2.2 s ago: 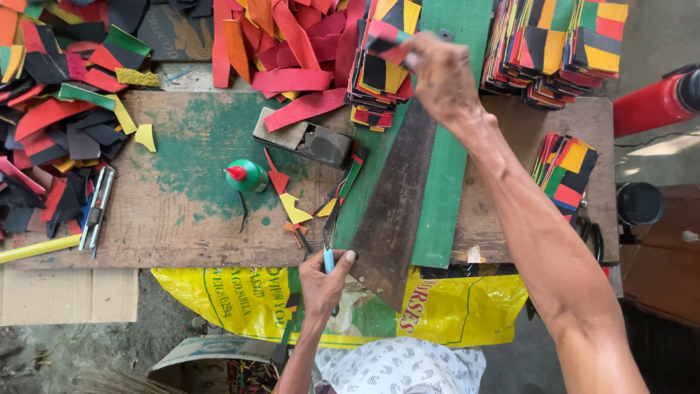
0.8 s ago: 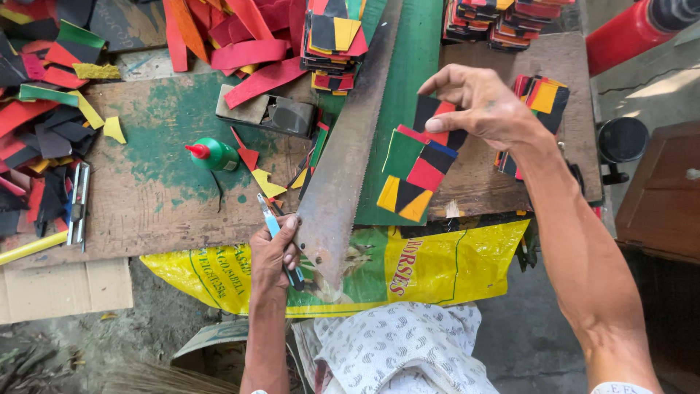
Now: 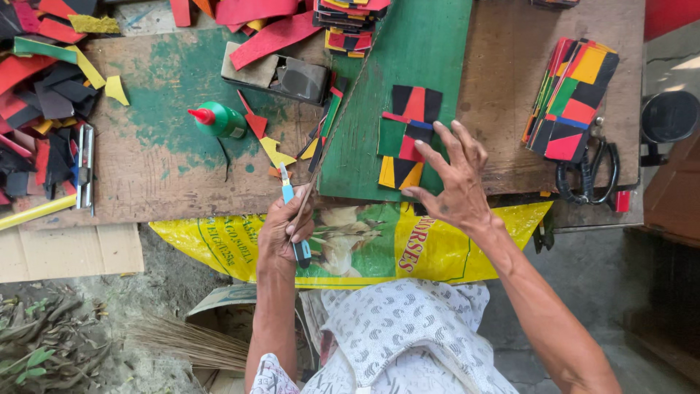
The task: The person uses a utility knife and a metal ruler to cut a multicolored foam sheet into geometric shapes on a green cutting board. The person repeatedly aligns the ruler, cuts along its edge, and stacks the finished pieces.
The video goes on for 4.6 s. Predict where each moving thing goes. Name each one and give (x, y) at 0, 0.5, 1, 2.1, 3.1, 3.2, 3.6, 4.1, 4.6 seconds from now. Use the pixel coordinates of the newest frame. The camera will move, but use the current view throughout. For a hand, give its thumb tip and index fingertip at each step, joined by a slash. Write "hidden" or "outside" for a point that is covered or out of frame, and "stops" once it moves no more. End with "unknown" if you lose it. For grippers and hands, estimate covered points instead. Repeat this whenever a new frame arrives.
light blue utility knife: (291, 205) (294, 202) (297, 205) (355, 228) (356, 224) stops
rusty saw blade straightedge: (334, 115) (342, 120) (346, 122) (412, 141) (407, 137) stops
patchwork foam piece with two yellow corners: (409, 138) (401, 116) (400, 114) (382, 114) stops
left hand: (299, 190)/(307, 192) (303, 190)/(313, 188) (307, 191)/(318, 189) (372, 217)/(375, 214) (372, 214)/(375, 210) stops
right hand: (404, 194)/(418, 146) (400, 173)/(412, 122) (403, 171)/(411, 118) (404, 102)/(410, 76) (399, 96)/(403, 72) (399, 97)/(402, 73) stops

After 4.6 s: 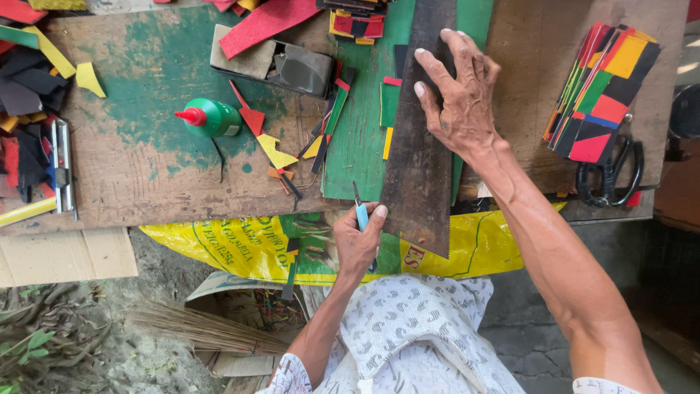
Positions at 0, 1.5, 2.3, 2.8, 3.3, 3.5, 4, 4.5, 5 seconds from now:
light blue utility knife: (362, 219) (366, 219) (390, 115) (411, 78) (412, 78) (411, 76) (408, 91) (402, 126) (396, 177)
rusty saw blade straightedge: (422, 131) (425, 124) (434, 110) (432, 112) (432, 113) (431, 112) (429, 116) (431, 117) (433, 121)
left hand: (382, 210)/(383, 209) (385, 206)/(386, 210) (391, 122)/(392, 108) (413, 79)/(414, 75) (414, 79)/(412, 87) (415, 83)/(412, 89) (410, 100)/(410, 99) (403, 140)/(404, 142) (397, 184)/(399, 176)
right hand: (421, 91)/(421, 57) (407, 141)/(423, 60) (414, 155)/(426, 66) (412, 153)/(424, 67) (412, 153)/(423, 69) (414, 155)/(421, 67) (423, 154)/(421, 68) (416, 156)/(423, 66) (409, 156)/(424, 64)

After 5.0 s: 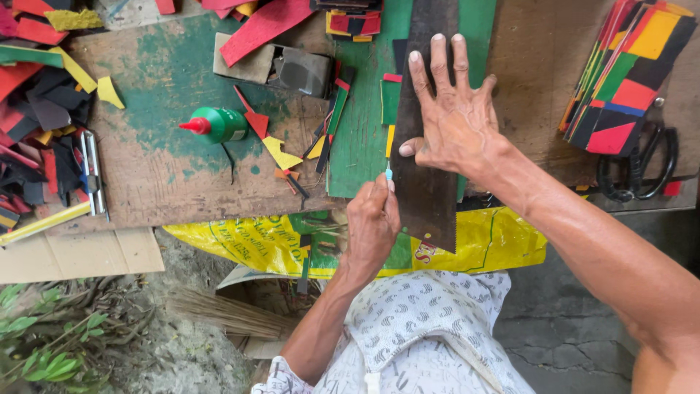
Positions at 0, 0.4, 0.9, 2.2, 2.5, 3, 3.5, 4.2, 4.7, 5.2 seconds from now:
light blue utility knife: (388, 176) (385, 192) (400, 76) (393, 118) (396, 118) (391, 154) (389, 169) (381, 136) (401, 65) (398, 90)
left hand: (390, 184)/(391, 175) (387, 201)/(386, 188) (402, 76)/(400, 75) (397, 127)/(396, 130) (398, 130)/(397, 134) (390, 164)/(393, 154) (390, 180)/(392, 172) (380, 143)/(380, 131) (404, 63)/(403, 65) (398, 102)/(397, 106)
right hand: (405, 152)/(416, 52) (405, 149)/(416, 50) (411, 147)/(414, 53) (413, 146)/(414, 52) (416, 145)/(416, 51) (408, 147)/(416, 49) (405, 149)/(417, 48) (409, 148)/(415, 51) (410, 145)/(415, 49) (418, 138)/(413, 49)

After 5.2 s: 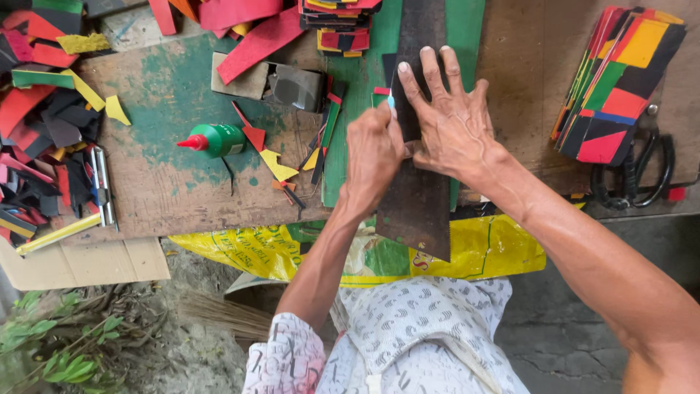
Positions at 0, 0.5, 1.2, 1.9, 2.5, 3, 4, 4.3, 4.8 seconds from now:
light blue utility knife: (392, 106) (391, 133) (386, 166) (358, 156) (375, 120) (294, 199) (300, 219) (308, 219) (314, 215)
rusty saw blade straightedge: (419, 123) (422, 121) (421, 123) (418, 133) (421, 127) (418, 131) (350, 142) (380, 143) (387, 120)
patchwork foam piece with two yellow corners: (388, 112) (388, 112) hidden hidden hidden hidden (407, 144) (540, 173) (625, 111)
thin multicolored foam offcut strip: hidden hidden (383, 109) (383, 109) (392, 95) (313, 153) (303, 160) stops
left hand: (391, 117)/(391, 122) (392, 144)/(393, 144) (386, 183)/(390, 172) (376, 151)/(367, 142) (400, 124)/(380, 127) (313, 194)/(306, 200) (310, 206)/(319, 197) (325, 208)/(329, 199) (332, 207)/(331, 200)
right hand: (414, 151)/(404, 68) (407, 153)/(395, 72) (406, 153)/(393, 74) (402, 156)/(409, 67) (406, 150)/(410, 63) (401, 155)/(420, 59) (421, 104)/(452, 39) (561, 81)/(620, 35) (584, 54)/outside

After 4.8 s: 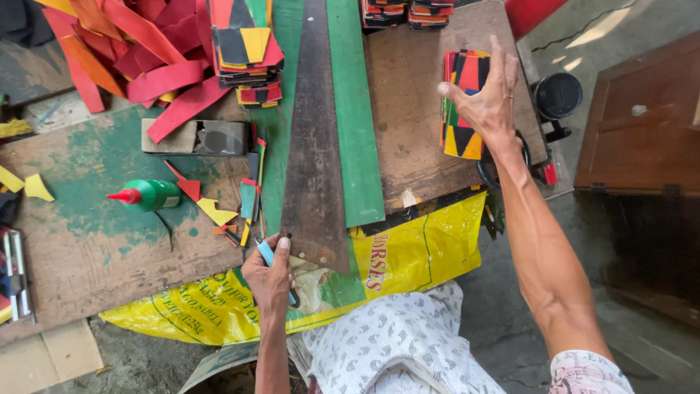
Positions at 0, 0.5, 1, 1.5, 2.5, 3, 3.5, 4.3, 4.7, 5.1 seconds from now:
light blue utility knife: (268, 256) (271, 259) (230, 214) (247, 200) (234, 185) (236, 167) (220, 161) (280, 272) (274, 272) (282, 275)
rusty saw blade straightedge: (315, 148) (316, 156) (314, 155) (314, 155) (314, 155) (314, 155) (314, 155) (314, 155) (314, 155) (310, 169)
patchwork foam piece with one yellow corner: (242, 24) (242, 24) (241, 13) (243, 13) (339, 90) (385, 127) (362, 146) (359, 148) (358, 153) (355, 177)
left hand: (285, 243)/(283, 240) (281, 247)/(287, 258) (212, 186)/(232, 184) (225, 170)/(244, 184) (223, 162)/(243, 178) (229, 168)/(226, 168) (231, 171)/(228, 168) (273, 249)/(288, 261) (279, 272)/(275, 262) (295, 254)/(300, 259)
right hand: (445, 93)/(496, 43) (416, 77)/(435, 39) (259, 59)/(239, 20) (254, 61)/(217, 26) outside (387, 79)/(393, 64) (368, 134)/(373, 97) (367, 140)/(369, 100) (369, 141)/(373, 103) (371, 175)/(365, 144)

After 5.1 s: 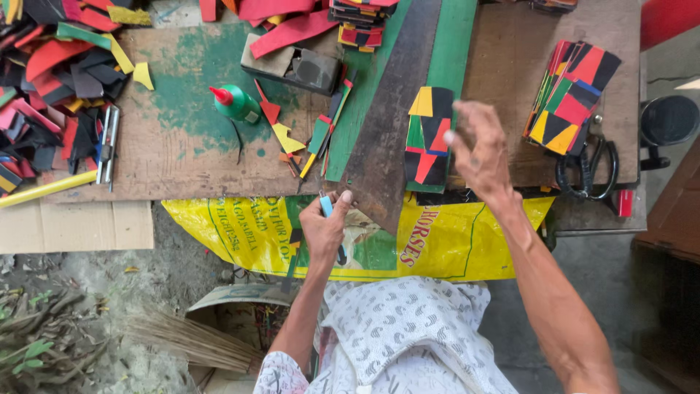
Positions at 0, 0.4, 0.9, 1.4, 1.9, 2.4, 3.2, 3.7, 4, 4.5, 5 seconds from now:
light blue utility knife: (328, 210) (292, 185) (294, 175) (291, 172) (297, 180) (364, 224) (363, 209) (360, 205) stops
rusty saw blade straightedge: (388, 115) (368, 108) (360, 99) (353, 95) (367, 105) (420, 139) (416, 128) stops
patchwork foam piece with one yellow corner: (429, 136) (428, 131) (416, 122) (407, 107) (395, 104) stops
left hand: (347, 194)/(348, 202) (309, 176)/(308, 163) (297, 159)/(305, 159) (293, 157)/(305, 152) (308, 167)/(318, 161) (381, 215)/(384, 210) (380, 195)/(380, 196) (378, 190)/(382, 197) stops
right hand: (448, 136)/(454, 102) (427, 187)/(433, 148) (414, 173)/(427, 137) (403, 158)/(416, 123) (408, 149)/(424, 116) (414, 107)/(432, 67) (402, 102)/(416, 72) stops

